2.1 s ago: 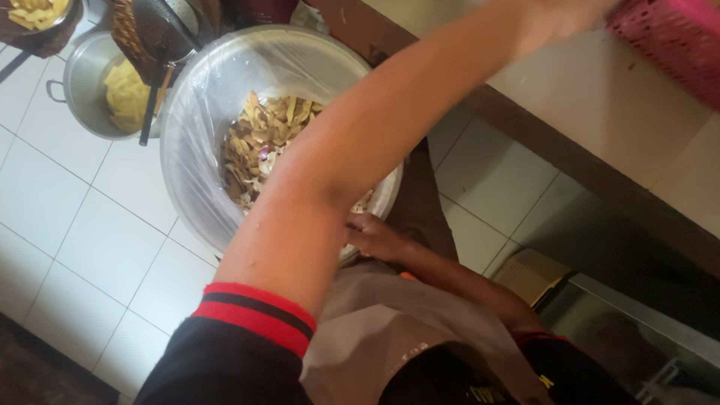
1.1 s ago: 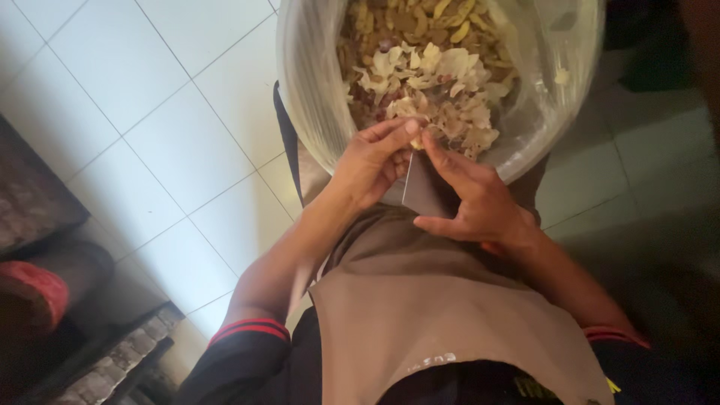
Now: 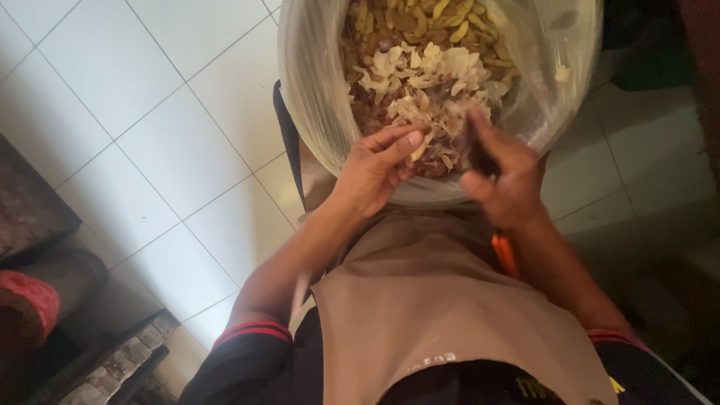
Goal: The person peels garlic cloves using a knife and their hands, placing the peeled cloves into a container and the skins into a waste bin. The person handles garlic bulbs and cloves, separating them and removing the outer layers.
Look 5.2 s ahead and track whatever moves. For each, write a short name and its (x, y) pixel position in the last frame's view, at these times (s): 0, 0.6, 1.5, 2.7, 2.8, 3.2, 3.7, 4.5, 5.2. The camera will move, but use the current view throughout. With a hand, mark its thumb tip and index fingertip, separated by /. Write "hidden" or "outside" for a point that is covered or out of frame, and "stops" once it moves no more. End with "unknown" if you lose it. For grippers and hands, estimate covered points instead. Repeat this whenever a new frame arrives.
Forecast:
orange-handled cleaver: (487, 186) (482, 212) (486, 212) (490, 218) (490, 217) (499, 210) (488, 217) (479, 211) (491, 206)
garlic clove: (420, 149) (419, 135) (419, 125) (420, 132) (418, 134) (427, 142) (417, 137) (423, 132) (431, 135)
left hand: (414, 138)/(423, 128) (411, 134)/(424, 106) (421, 142)/(425, 108) (419, 147)/(420, 125) (418, 148)/(419, 127) (417, 149)/(426, 124) (423, 152)/(422, 121) (418, 149)/(419, 117) (420, 142)/(425, 120)
right hand: (463, 181)/(475, 106) (483, 187)/(433, 132) (470, 176)/(441, 123) (474, 180)/(436, 127) (468, 182)/(435, 130) (488, 162)/(442, 130) (472, 178)/(435, 134) (458, 193)/(441, 124) (475, 164)/(448, 116)

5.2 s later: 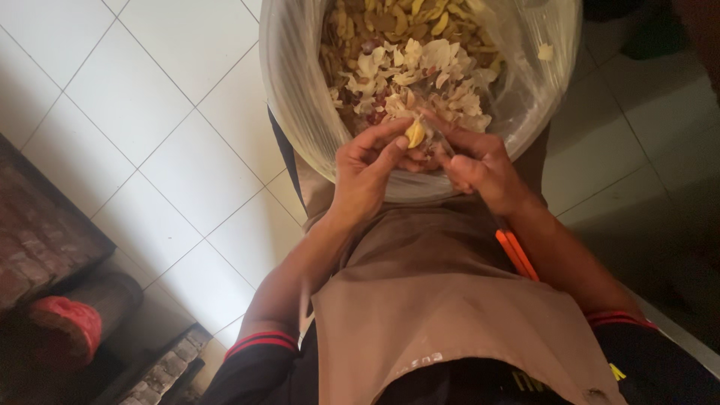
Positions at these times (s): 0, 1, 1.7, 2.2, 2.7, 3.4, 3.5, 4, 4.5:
orange-handled cleaver: (479, 200) (468, 228) (470, 220) (534, 195) (474, 203) (432, 213) (432, 212) (469, 200) (467, 222)
garlic clove: hidden hidden hidden (609, 54) (430, 135) (408, 153) (408, 152) (409, 157) (409, 146)
right hand: (457, 159)/(431, 114) (436, 175)/(419, 151) (441, 168)/(424, 139) (557, 153)/(500, 136) (453, 225)/(450, 132) (412, 236)/(410, 150) (413, 236)/(411, 150) (442, 207)/(443, 135) (467, 203)/(424, 145)

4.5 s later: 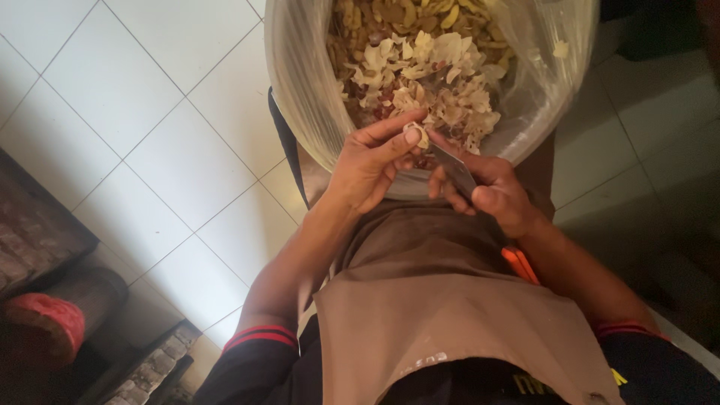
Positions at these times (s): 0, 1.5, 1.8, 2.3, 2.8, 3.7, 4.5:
garlic clove: (419, 136) (418, 128) (415, 124) (417, 131) (413, 131) (398, 121) (400, 129)
left hand: (408, 137)/(418, 112) (418, 147)/(418, 118) (417, 142)/(412, 113) (408, 136)/(413, 117) (412, 142)/(399, 97) (392, 127)/(394, 116) (395, 133)/(404, 114)
right hand: (482, 192)/(435, 135) (449, 190)/(433, 130) (455, 174)/(435, 126) (469, 150)/(439, 125) (468, 157)/(429, 129) (468, 177)/(435, 124) (471, 169)/(444, 125)

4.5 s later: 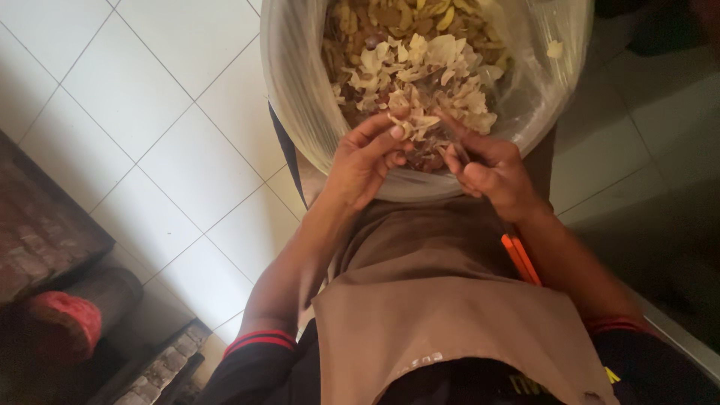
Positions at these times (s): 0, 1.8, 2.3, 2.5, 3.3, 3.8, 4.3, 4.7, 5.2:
orange-handled cleaver: (493, 210) (468, 206) (470, 208) (471, 209) (496, 194) (449, 195) (449, 192) (452, 190) (504, 191)
garlic clove: hidden hidden hidden hidden (440, 96) (412, 120) (415, 135) (414, 137) (409, 140)
right hand: (471, 167)/(445, 121) (443, 150)/(426, 123) (443, 150)/(427, 126) (442, 151)/(427, 127) (481, 174)/(468, 109) (427, 218)/(426, 132) (425, 214)/(425, 128) (433, 213)/(426, 131) (492, 151)/(457, 136)

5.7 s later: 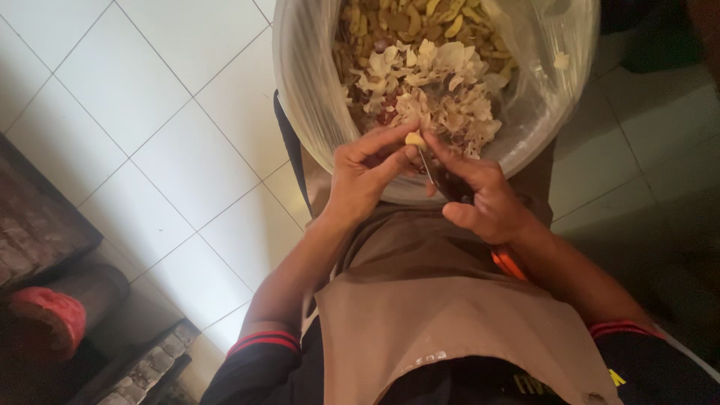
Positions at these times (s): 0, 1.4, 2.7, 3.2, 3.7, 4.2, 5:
orange-handled cleaver: (464, 202) (478, 220) (510, 194) (468, 206) (495, 207) (488, 213) (472, 236)
garlic clove: (414, 139) (408, 142) (412, 155) (412, 150) (419, 147) (419, 143) (441, 53)
left hand: (409, 154)/(413, 124) (408, 154)/(407, 130) (401, 151)/(421, 139) (401, 145)/(422, 132) (407, 149)/(414, 118) (408, 157)/(407, 148) (427, 63)/(430, 42)
right hand: (445, 212)/(432, 132) (474, 186)/(422, 144) (511, 161)/(462, 133) (455, 215)/(429, 145) (483, 190)/(462, 126) (487, 175)/(436, 132) (437, 178)/(433, 197)

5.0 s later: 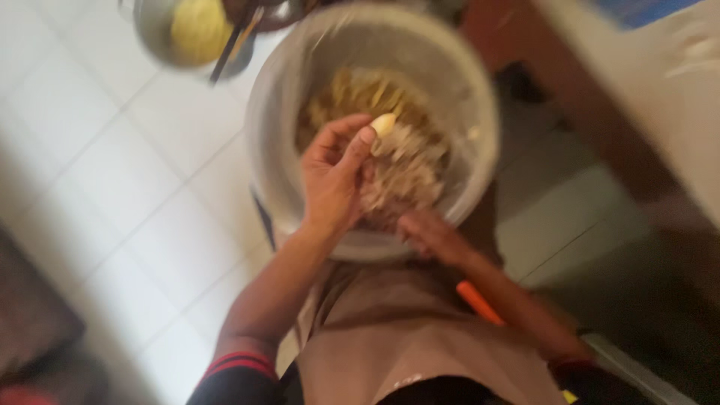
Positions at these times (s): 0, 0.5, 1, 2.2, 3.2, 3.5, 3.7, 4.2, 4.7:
orange-handled cleaver: (446, 271) (456, 282) (474, 291) (379, 271) (397, 238) (387, 242) (389, 242) (398, 240) (409, 246)
garlic clove: hidden hidden hidden (358, 219) (363, 181) (361, 184) (360, 188) stops
left hand: (372, 132)/(373, 117) outside (704, 54)/(710, 50) (352, 214)/(364, 211) (347, 186)/(356, 168) (350, 192)/(355, 173) (355, 197)/(358, 178) stops
right hand: (408, 221)/(408, 238) (419, 230)/(404, 204) (444, 235)/(429, 208) (374, 299)/(361, 223) (388, 254)/(380, 185) (366, 258)/(365, 178) (369, 259)/(366, 181) (379, 253)/(372, 183) (389, 240)/(373, 180)

